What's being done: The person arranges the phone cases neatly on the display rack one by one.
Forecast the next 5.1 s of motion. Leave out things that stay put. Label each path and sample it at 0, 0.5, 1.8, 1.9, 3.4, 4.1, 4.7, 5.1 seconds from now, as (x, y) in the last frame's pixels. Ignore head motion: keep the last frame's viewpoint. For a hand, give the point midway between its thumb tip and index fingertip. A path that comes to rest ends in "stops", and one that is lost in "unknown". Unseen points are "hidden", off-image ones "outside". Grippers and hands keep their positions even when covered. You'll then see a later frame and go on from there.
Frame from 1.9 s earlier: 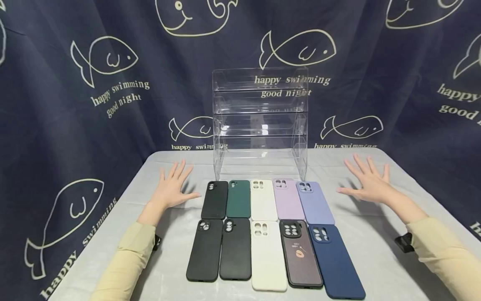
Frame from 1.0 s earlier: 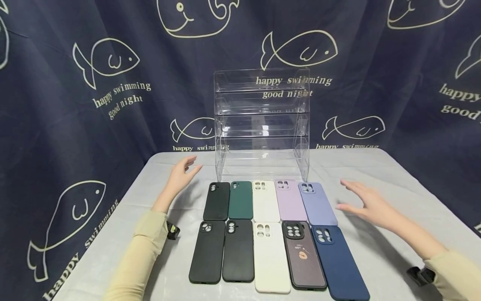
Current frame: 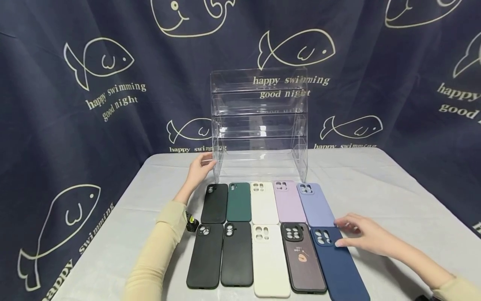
navy blue phone case: (339, 263) (340, 266) (337, 229) (336, 222) (322, 141) (311, 111) (301, 80) (294, 65)
right hand: (341, 235) (341, 241) (349, 202) (350, 197) (341, 117) (330, 86) (323, 53) (318, 41)

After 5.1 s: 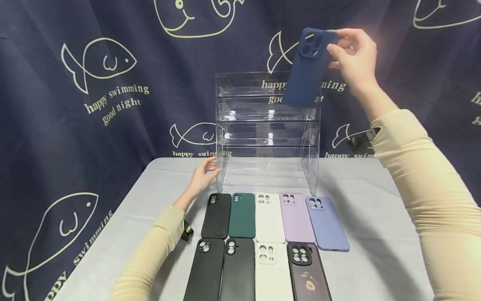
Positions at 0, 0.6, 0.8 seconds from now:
navy blue phone case: (309, 68) (298, 57) (298, 52)
right hand: (337, 41) (323, 30) (322, 24)

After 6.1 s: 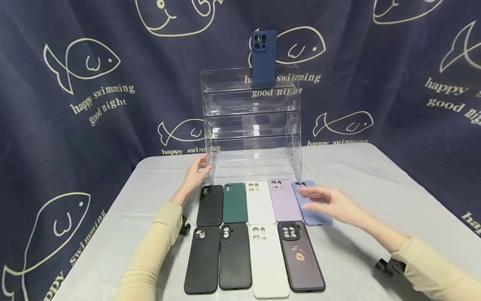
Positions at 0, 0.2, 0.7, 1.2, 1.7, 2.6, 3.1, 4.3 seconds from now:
black-rimmed brown phone case with cartoon print: (301, 256) (301, 256) (301, 256) (303, 260) (303, 261) (306, 246) (306, 228) (289, 158)
right hand: (307, 199) (305, 208) (303, 225) (306, 231) (309, 237) (313, 217) (313, 198) (305, 131)

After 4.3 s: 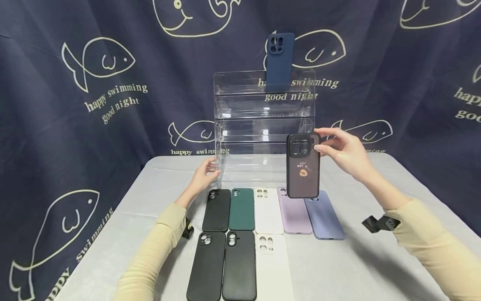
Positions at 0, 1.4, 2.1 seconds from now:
black-rimmed brown phone case with cartoon print: (303, 166) (277, 85) (267, 62)
right hand: (321, 139) (298, 57) (286, 36)

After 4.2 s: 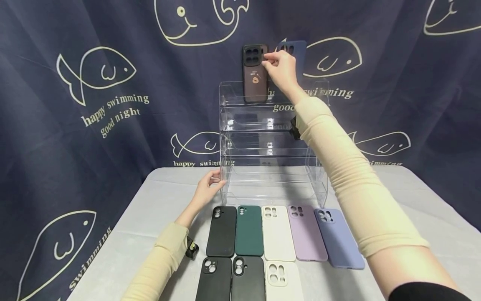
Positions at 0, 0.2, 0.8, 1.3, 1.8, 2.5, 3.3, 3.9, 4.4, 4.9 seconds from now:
white phone case: (283, 288) (283, 288) (283, 288) (283, 288) (283, 288) (283, 288) (283, 288) (283, 288) (283, 288) (285, 299)
right hand: (269, 57) (270, 57) (279, 62) (292, 71) (301, 95) (311, 137) (304, 186) (302, 227) (298, 262) (298, 278)

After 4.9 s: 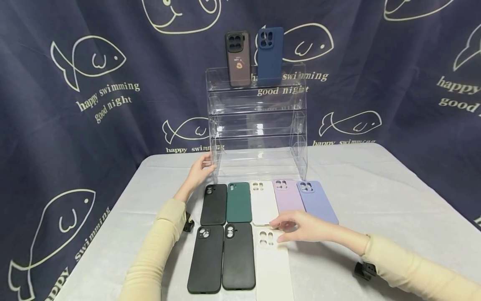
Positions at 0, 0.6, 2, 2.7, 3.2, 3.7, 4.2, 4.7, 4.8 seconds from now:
white phone case: (274, 264) (274, 266) (277, 250) (279, 224) (284, 194) (287, 164) (285, 138) (288, 110) (287, 105)
right hand: (279, 234) (285, 244) (290, 222) (291, 198) (299, 169) (305, 139) (304, 113) (306, 85) (307, 79)

